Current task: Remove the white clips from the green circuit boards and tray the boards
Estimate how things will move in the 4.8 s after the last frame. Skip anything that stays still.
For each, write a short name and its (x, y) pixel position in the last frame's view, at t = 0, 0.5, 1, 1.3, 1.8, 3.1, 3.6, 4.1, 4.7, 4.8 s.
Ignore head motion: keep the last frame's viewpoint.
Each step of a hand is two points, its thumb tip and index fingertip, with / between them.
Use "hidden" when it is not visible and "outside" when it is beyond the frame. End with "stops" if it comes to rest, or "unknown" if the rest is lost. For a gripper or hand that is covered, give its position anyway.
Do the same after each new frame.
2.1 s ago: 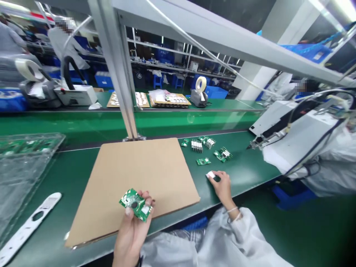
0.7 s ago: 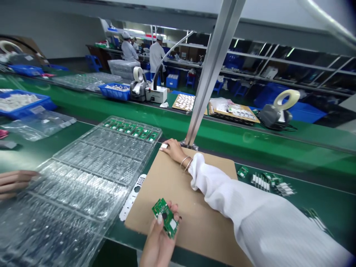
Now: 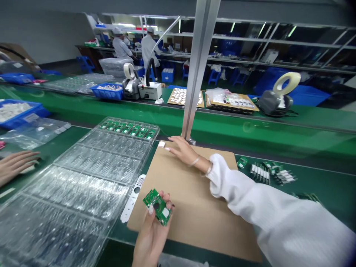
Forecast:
green circuit board: (158, 207) (207, 195) (206, 203) (201, 196) (199, 191) (150, 188) (130, 191) (134, 190) stops
left hand: (153, 206)/(157, 194) (197, 191)/(202, 186) (201, 201)/(202, 188) (197, 197)/(197, 187) (194, 194)/(197, 182) (148, 190)/(155, 183) (129, 194)/(145, 187) (131, 194)/(147, 183) (134, 195)/(147, 190) (134, 194)/(147, 188)
right hand: (168, 149)/(168, 139) (243, 192)/(240, 175) (215, 221)/(220, 194) (208, 209)/(208, 192) (206, 203)/(212, 197) (160, 194)/(168, 176) (143, 200)/(150, 183) (150, 202)/(154, 188) (151, 204)/(154, 194) (149, 205)/(152, 196)

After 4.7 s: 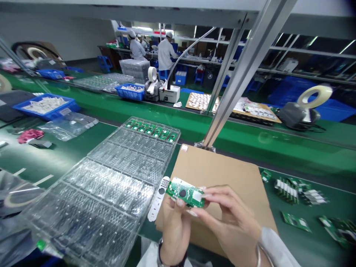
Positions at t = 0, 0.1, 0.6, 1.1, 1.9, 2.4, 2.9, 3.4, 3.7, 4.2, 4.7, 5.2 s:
green circuit board: (185, 194) (185, 193) (187, 149) (172, 137) stops
white square clip: hidden hidden (181, 194) (172, 199) (194, 198) (198, 194) (194, 191) (196, 152) (190, 149) stops
green circuit board: hidden hidden (180, 197) (172, 203) (194, 202) (193, 197) (191, 194) (184, 191) (182, 193) (185, 196) (207, 208) (212, 203)
left hand: (182, 197)/(186, 194) (182, 196)/(186, 191) (178, 198)/(179, 185) (166, 201)/(169, 189) (187, 198)/(196, 191) (187, 196)/(194, 187) (188, 191)/(191, 184) (180, 186)/(184, 182) (177, 191)/(182, 184) (179, 193)/(186, 187) (199, 202)/(208, 201) (205, 194)/(212, 195)
right hand: (197, 208)/(206, 199) (196, 208)/(205, 201) (188, 155)/(195, 150) (176, 133)/(173, 129) (198, 211)/(189, 194) (200, 202)/(194, 185) (200, 199)/(194, 195) (197, 156)/(196, 150) (192, 154)/(191, 147) (192, 159)/(192, 155) (207, 238)/(194, 186) (209, 229)/(200, 185)

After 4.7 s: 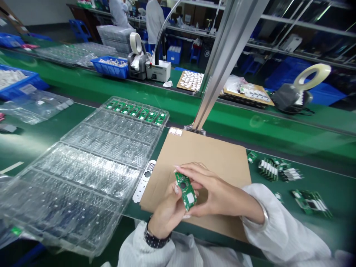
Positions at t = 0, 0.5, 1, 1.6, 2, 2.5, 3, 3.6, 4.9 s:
green circuit board: (186, 191) (191, 185) (173, 132) (155, 127) (154, 129) (151, 134) stops
white square clip: hidden hidden (174, 176) (164, 177) (166, 177) (164, 177) (171, 173) (187, 136) (184, 132)
left hand: (179, 185)/(190, 183) (185, 177)/(194, 177) (169, 171)/(182, 170) (161, 173)/(173, 170) (163, 171)/(174, 169) (161, 170)/(173, 170) (167, 166)/(177, 164) (169, 168)/(182, 164) (187, 176)/(195, 172)
right hand: (186, 216)/(175, 169) (189, 208)/(181, 168) (167, 143)/(170, 122) (152, 129)/(157, 117) (148, 134)/(153, 120) (150, 134)/(154, 123) (172, 181)/(166, 158) (186, 139)/(186, 133) (245, 159)/(248, 147)

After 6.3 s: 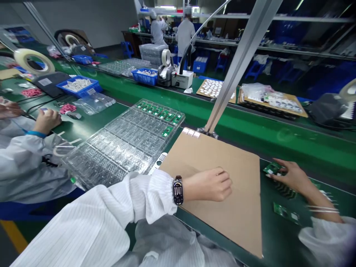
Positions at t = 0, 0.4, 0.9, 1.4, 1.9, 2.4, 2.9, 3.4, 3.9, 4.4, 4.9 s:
green circuit board: (272, 170) (269, 164) (275, 161) (232, 168) (223, 169) (213, 168) (169, 130) stops
white square clip: hidden hidden hidden hidden hidden (210, 184) (182, 165) (174, 156) (190, 155) (204, 137) (204, 134)
left hand: (230, 188)/(224, 191) (235, 183)/(239, 190) (237, 177)/(245, 177) (226, 163)/(233, 163) (218, 165)/(224, 166) (207, 165)/(213, 167) (180, 165)/(186, 167) (173, 156)/(180, 157) (188, 160)/(195, 158) (187, 166)/(193, 164) (188, 173)/(194, 166)
right hand: (271, 175)/(274, 160) (266, 169)/(272, 155) (270, 170)/(275, 150) (232, 185)/(226, 152) (225, 189)/(218, 151) (216, 186)/(210, 149) (168, 138)/(168, 121) (173, 165)/(168, 146) (189, 158)/(189, 150) (202, 140)/(204, 135) (223, 151)/(225, 142)

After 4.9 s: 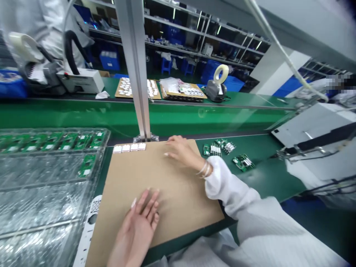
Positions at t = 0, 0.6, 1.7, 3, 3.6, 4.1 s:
green circuit board: (206, 149) (206, 149) (199, 155) (76, 224) (68, 165) (71, 168)
left hand: (142, 203)/(147, 189) (157, 201)/(162, 190) (174, 186)/(179, 178) (74, 221)/(82, 201) (97, 222)/(99, 210) (98, 218)/(102, 213)
right hand: (167, 154)/(166, 144) (207, 155)/(203, 142) (204, 162)/(190, 145) (85, 251)/(19, 235) (73, 175)/(60, 156) (91, 247)/(68, 222)

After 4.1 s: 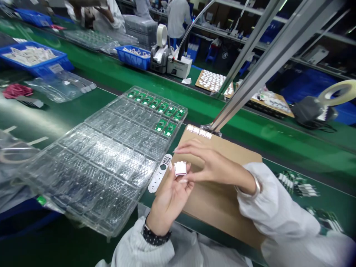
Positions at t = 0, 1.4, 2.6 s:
white square clip: (180, 168) (214, 134) (214, 134)
left hand: (173, 165)/(180, 163) (194, 174)/(197, 168) (206, 182)/(215, 177)
right hand: (181, 180)/(175, 155) (216, 144)/(218, 134) (272, 172)/(293, 171)

